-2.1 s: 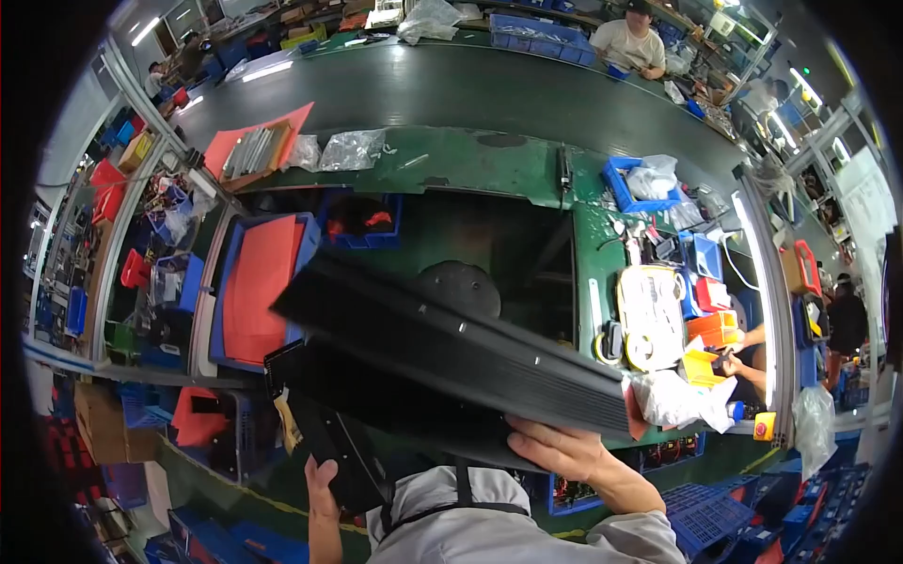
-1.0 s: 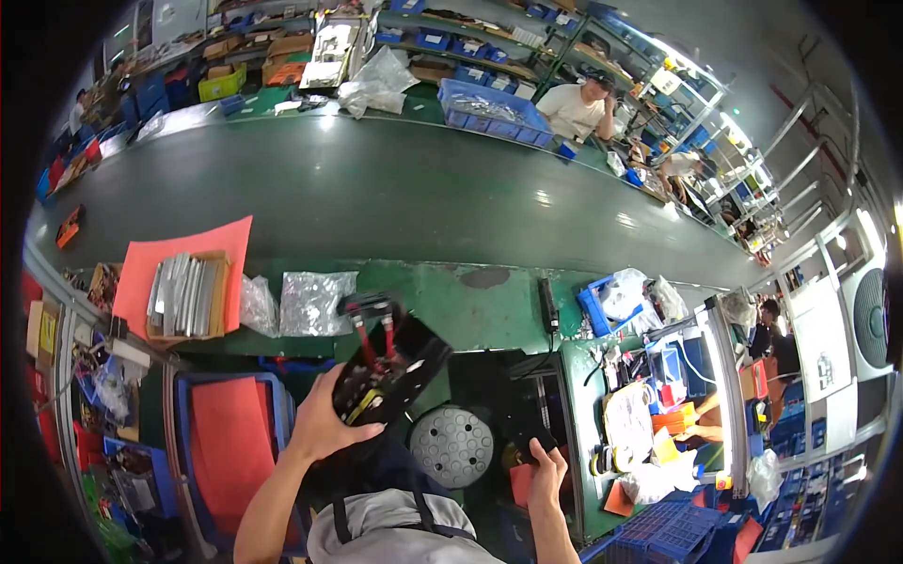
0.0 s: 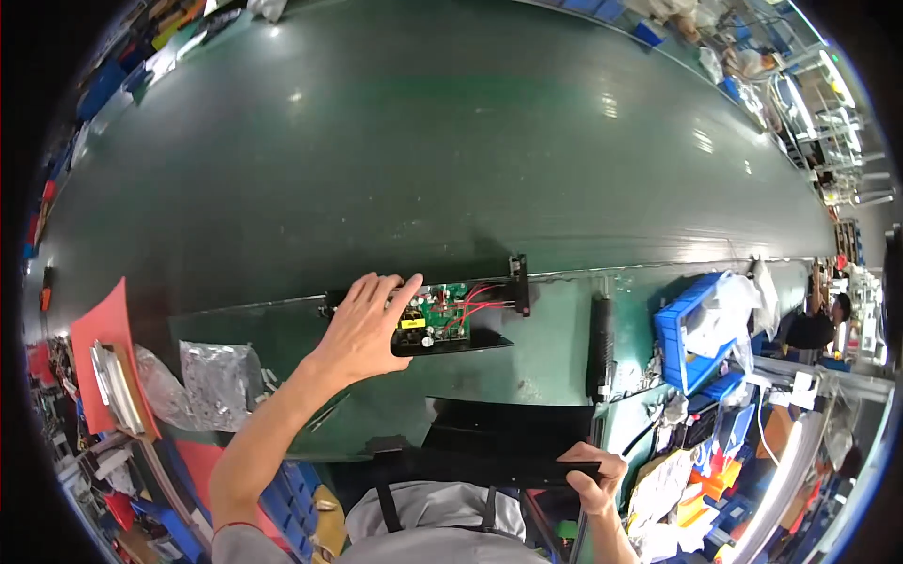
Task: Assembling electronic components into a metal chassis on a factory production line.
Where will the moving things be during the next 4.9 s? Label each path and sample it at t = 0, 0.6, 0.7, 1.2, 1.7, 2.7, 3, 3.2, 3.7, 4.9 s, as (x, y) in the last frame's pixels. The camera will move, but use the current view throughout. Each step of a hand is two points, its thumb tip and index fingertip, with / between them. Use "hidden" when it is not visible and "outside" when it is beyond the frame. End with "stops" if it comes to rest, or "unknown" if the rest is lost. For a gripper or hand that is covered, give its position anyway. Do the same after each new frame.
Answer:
black ribbed metal cover: (494, 444) (433, 494) (397, 490) (297, 492) (289, 465) (336, 481) (338, 482) (336, 483) (347, 435) (397, 465)
metal tweezers: (329, 410) (329, 410) (329, 410) (329, 410) hidden hidden hidden (377, 498) (390, 489) (455, 487)
left hand: (400, 353)/(413, 277) (301, 520)/(306, 486) (318, 524)/(340, 487) (286, 526)/(261, 502) (268, 532)/(249, 474) outside/(316, 505) outside/(317, 504) (334, 562)/(320, 505) (302, 463)/(302, 435) (350, 481)/(331, 485)
right hand: (565, 477)/(558, 466) (467, 527)/(456, 520) (449, 534)/(437, 536) (377, 472)/(366, 466) (390, 401)/(383, 394) (416, 500)/(402, 498) (422, 500)/(407, 497) (416, 497)/(396, 495) (397, 481)/(392, 473) (461, 489)/(459, 482)

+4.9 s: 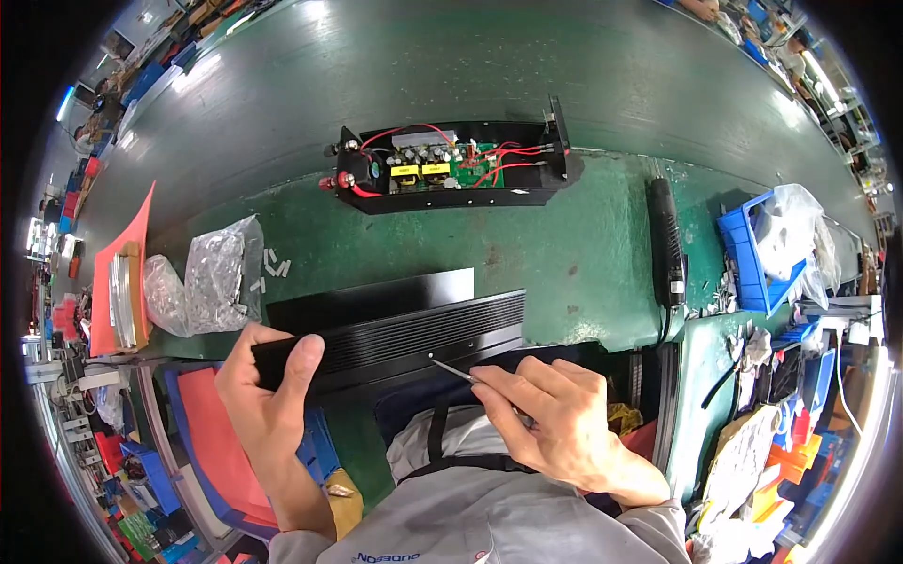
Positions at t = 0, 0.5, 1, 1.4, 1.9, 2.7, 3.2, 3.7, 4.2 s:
black ribbed metal cover: (388, 336) (407, 341) (338, 339) (393, 354) (383, 337) (366, 343) (375, 309) (328, 325) (308, 302)
metal tweezers: (473, 381) (487, 389) (526, 398) (501, 359) (476, 321) (472, 347) (443, 346) (488, 355) (481, 350)
left hand: (311, 339)/(288, 353) (345, 371)/(311, 377) (357, 438)/(341, 436) (359, 461)/(373, 466) (357, 445)/(366, 447) (363, 404)/(323, 389) (357, 319)/(313, 335) (348, 406)/(318, 416) (265, 329)/(235, 211)
right hand: (483, 395)/(480, 372) (482, 400)/(483, 384) (540, 416)/(538, 396) (457, 399)/(444, 376) (490, 330)/(483, 316) (489, 358)/(482, 339) (452, 353)/(458, 346) (489, 369)/(501, 356) (485, 362)/(492, 348)

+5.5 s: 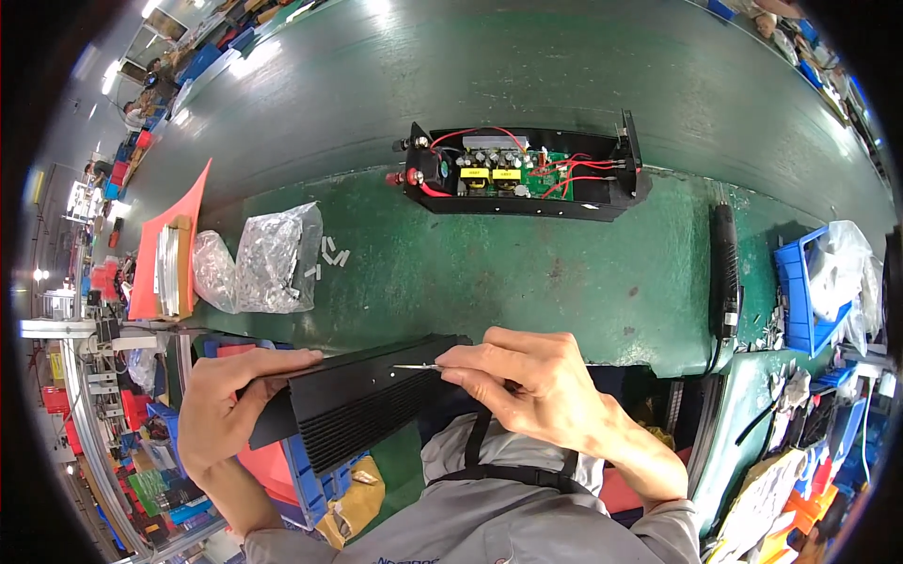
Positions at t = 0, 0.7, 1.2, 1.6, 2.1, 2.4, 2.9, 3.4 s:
black ribbed metal cover: (367, 395) (362, 395) (360, 396) (361, 394) (369, 379) (416, 292) (458, 270) (445, 275)
metal tweezers: (430, 367) (460, 343) (451, 364) (449, 366) (485, 337) (576, 321) (489, 306) (494, 354)
left hand: (260, 391)/(296, 363) (257, 392)/(294, 360) (255, 388)/(286, 357) (252, 388)/(282, 361) (324, 362)/(351, 325) (365, 251)/(376, 214) (392, 199)/(371, 219) (385, 202)/(373, 214)
right hand: (452, 376)/(442, 357) (484, 365)/(480, 346) (468, 374)/(460, 358) (469, 377)/(458, 361) (521, 335)/(513, 326) (601, 335)/(603, 312) (524, 327)/(509, 311) (522, 367)/(514, 357)

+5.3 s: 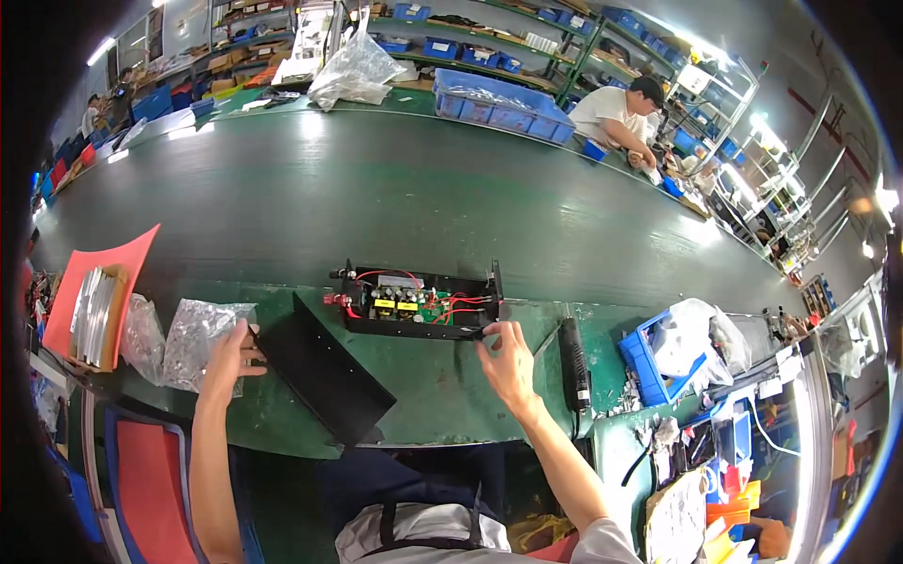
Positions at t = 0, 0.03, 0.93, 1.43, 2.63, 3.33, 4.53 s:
black ribbed metal cover: (322, 369) (323, 369) (272, 326) (185, 317) hidden hidden (212, 340)
black chassis with circuit board: (419, 303) (420, 303) (424, 300) (402, 334) (408, 323) (415, 351) (443, 361)
black electric screwdriver: (574, 364) (574, 364) (574, 364) (574, 364) (567, 374) (566, 364) (469, 462)
left hand: (241, 323)/(257, 339) (241, 320)/(257, 335) (219, 313)/(206, 293) (146, 297)/(144, 295) (380, 363)/(367, 340) (376, 389)/(374, 373) (439, 398)/(441, 385)
right hand: (480, 344)/(488, 330) (479, 343)/(489, 328) (449, 330)/(447, 316) (433, 359)/(429, 344) (538, 390)/(574, 379) (545, 380)/(575, 366) (466, 512)/(471, 484)

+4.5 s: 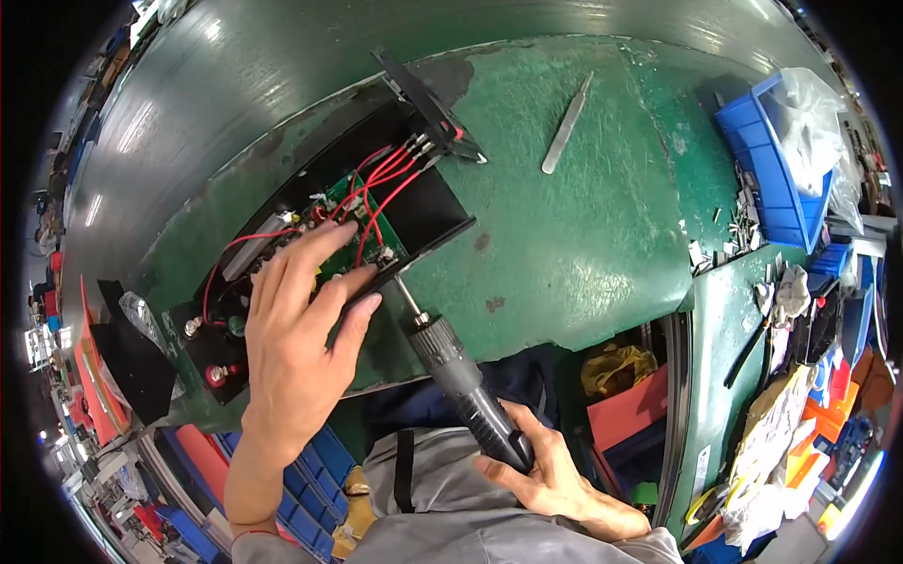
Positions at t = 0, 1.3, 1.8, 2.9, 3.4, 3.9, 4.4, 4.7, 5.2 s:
black chassis with circuit board: (325, 240) (328, 245) (321, 234) (334, 226) (346, 218) (346, 227) (327, 236) (321, 243) (306, 240)
black electric screwdriver: (466, 388) (491, 394) (475, 393) (456, 407) (445, 406) (447, 409) (438, 412) (412, 419) (410, 417)
left hand: (362, 302)/(355, 277) (347, 334)/(357, 299) (354, 312)/(350, 292) (353, 313)/(343, 292) (339, 306)/(332, 283) (334, 303)/(331, 271) (293, 340)/(277, 325) (306, 335)/(291, 316) (309, 338)/(296, 321)
right hand: (472, 467)/(486, 404) (550, 404)/(496, 421) (531, 397)/(473, 415) (508, 415)/(462, 426) (497, 409)/(438, 426) (494, 411)/(434, 424) (482, 441)/(464, 404) (453, 450)/(442, 412) (461, 427)/(425, 424)

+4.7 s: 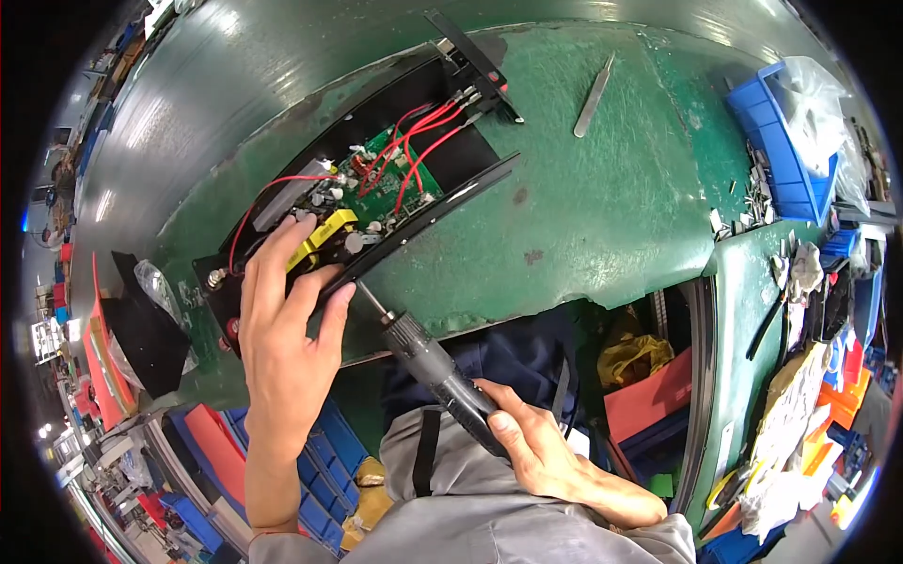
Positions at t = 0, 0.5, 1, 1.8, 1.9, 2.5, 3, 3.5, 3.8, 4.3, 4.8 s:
black chassis with circuit board: (360, 195) (343, 194) (364, 212) (322, 182) (339, 200) (344, 197) (359, 175) (338, 186) (356, 197) (359, 187) (382, 183)
black electric screwdriver: (444, 381) (446, 383) (485, 394) (534, 376) (541, 369) (506, 366) (490, 354) (507, 359) (492, 347) (552, 339) (585, 340)
left hand: (336, 293)/(321, 271) (338, 296)/(326, 277) (359, 326)/(350, 292) (267, 239)/(253, 208) (281, 190)/(270, 187) (305, 188)/(301, 169) (381, 291)/(357, 260) (281, 163)/(276, 146) (290, 149)/(270, 194) (300, 182)/(295, 248) (312, 213)/(357, 267)
right hand: (485, 417)/(471, 381) (492, 394)/(451, 396) (517, 407)/(490, 402) (567, 411)/(538, 379) (571, 403)/(544, 370) (546, 403)/(519, 373) (534, 390)/(510, 354) (532, 402)/(517, 370) (507, 413)/(512, 367) (534, 407)/(556, 358) (561, 397)/(566, 364)

